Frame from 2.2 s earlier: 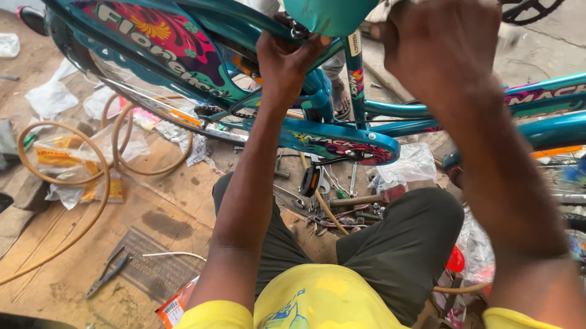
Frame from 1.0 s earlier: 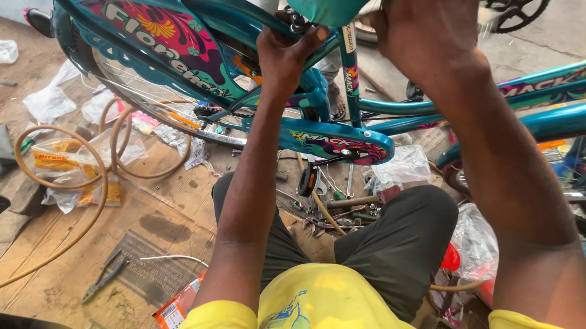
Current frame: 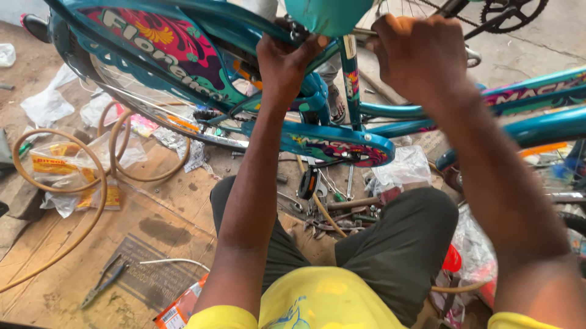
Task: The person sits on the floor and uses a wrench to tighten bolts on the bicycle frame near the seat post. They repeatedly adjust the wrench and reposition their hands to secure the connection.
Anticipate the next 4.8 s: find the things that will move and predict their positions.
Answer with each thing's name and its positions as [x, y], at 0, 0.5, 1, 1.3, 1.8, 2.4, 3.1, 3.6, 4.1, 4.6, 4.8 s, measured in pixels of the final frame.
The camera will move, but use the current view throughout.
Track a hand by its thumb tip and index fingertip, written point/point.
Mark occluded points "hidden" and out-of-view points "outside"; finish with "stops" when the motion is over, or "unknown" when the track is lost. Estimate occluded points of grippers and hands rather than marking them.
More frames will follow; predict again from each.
metal socket wrench: [368, 35] [333, 62] [354, 39] [342, 48] [363, 28] [361, 31] [343, 49] [363, 22] [346, 37] outside [363, 24]
left hand: [320, 42]/[305, 38] [309, 42]/[299, 42] [309, 37]/[310, 32] [317, 35]/[313, 22] [319, 40]/[316, 21] [322, 39]/[316, 25] [316, 45]/[310, 26] [319, 42]/[313, 16] [321, 35]/[316, 15] [315, 33]/[313, 20] [316, 39]/[313, 24]
right hand: [374, 37]/[389, 38] [338, 72]/[342, 77] [359, 49]/[359, 45] [355, 55]/[358, 60] [377, 38]/[383, 38] [371, 32]/[387, 37] [343, 57]/[346, 50] [372, 22]/[384, 24] [350, 48]/[353, 45] [379, 22]/[391, 25] [373, 32]/[380, 36]

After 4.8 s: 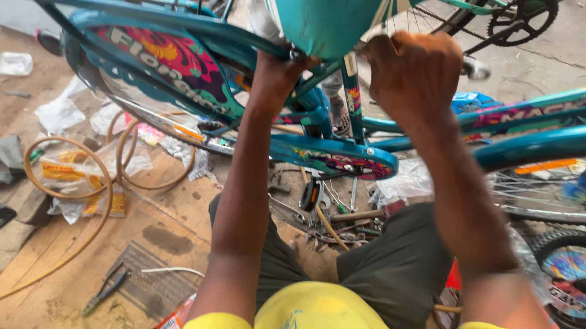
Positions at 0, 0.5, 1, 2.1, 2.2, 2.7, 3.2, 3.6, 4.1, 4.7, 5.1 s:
metal socket wrench: [363, 47] [355, 65] [378, 51] [383, 54] [386, 48] [350, 84] [379, 50] [392, 63] [393, 64] [327, 115] [391, 164]
left hand: [316, 59]/[314, 45] [322, 56]/[318, 43] [319, 63]/[314, 53] [316, 48]/[317, 47] [317, 49]/[317, 46] [312, 62]/[311, 56] [313, 60]/[312, 55] [316, 56]/[317, 50] [311, 57]/[310, 54] [299, 115]/[296, 105] [385, 164]/[393, 157]
right hand: [372, 54]/[379, 58] [365, 66]/[376, 71] [409, 65]/[420, 69] [418, 63]/[434, 65] [419, 57]/[432, 60] [368, 99]/[369, 104] [421, 55]/[431, 58] [422, 65]/[434, 77] [429, 71]/[432, 82] [354, 135]/[357, 136] [381, 187]/[379, 186]

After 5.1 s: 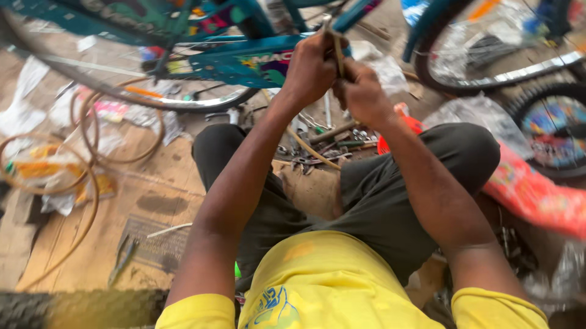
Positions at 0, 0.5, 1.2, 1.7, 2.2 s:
metal socket wrench: [338, 51] [387, 88] [351, 74] [363, 92] [342, 63]
left hand: [331, 53]/[338, 43] [401, 78]/[397, 74] [369, 91]/[368, 87] [344, 110]/[340, 99] [346, 77]/[348, 67]
right hand: [333, 80]/[332, 81] [401, 105]/[398, 94] [373, 89]/[361, 84] [379, 104]/[364, 97] [350, 75]/[345, 74]

